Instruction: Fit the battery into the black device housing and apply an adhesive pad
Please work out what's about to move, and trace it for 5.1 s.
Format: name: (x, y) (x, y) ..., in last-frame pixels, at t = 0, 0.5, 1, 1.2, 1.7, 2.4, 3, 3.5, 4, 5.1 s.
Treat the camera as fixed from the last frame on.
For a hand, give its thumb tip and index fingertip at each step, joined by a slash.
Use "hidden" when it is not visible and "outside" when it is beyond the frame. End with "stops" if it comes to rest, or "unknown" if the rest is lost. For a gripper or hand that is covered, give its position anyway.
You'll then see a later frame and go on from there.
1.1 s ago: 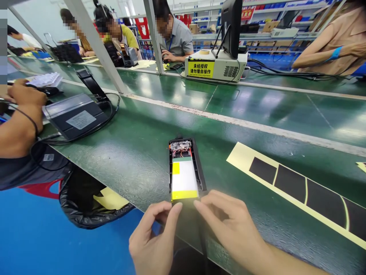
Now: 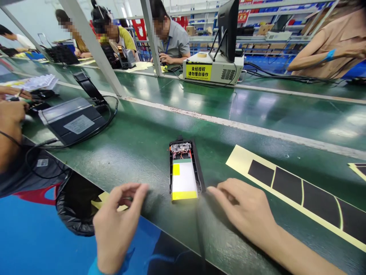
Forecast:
black device housing with battery: (184, 171) (179, 175) (188, 203) (189, 205) (191, 211) (185, 217) (178, 216) (181, 214) (183, 211) (186, 212)
left hand: (147, 184)/(139, 183) (178, 149)/(172, 145) (174, 191)/(167, 168) (176, 195)/(172, 179) (181, 224)/(184, 188) (168, 221)/(178, 196) (169, 219)/(177, 200) (155, 258)/(179, 242) (183, 242)/(189, 253) (162, 242)/(174, 234)
right hand: (212, 190)/(219, 196) (182, 192)/(185, 179) (190, 232)/(208, 201) (192, 233)/(210, 204) (195, 223)/(205, 201) (192, 228)/(195, 199) (191, 233)/(193, 199) (190, 219)/(193, 200) (191, 218)/(195, 203) (195, 211)/(198, 202)

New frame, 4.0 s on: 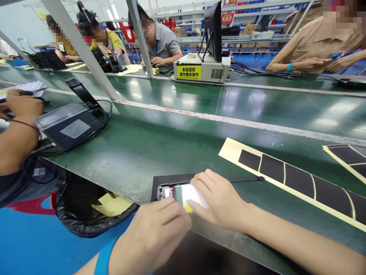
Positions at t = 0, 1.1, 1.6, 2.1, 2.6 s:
left hand: (183, 222)/(189, 230) (165, 223)/(175, 217) (173, 224)/(175, 218) (172, 217)/(181, 209) (185, 212)/(192, 185)
right hand: (189, 202)/(192, 190) (192, 194)/(195, 189) (193, 194)/(197, 191) (193, 194)/(196, 191) (196, 195)/(192, 189)

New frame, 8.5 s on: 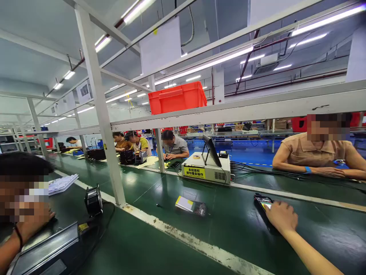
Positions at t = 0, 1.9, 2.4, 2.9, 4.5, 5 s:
black device housing with battery: (266, 212) outside outside hidden hidden hidden
black device housing with battery: (191, 206) outside outside outside hidden hidden
right hand: (262, 202)/(266, 203) outside unknown

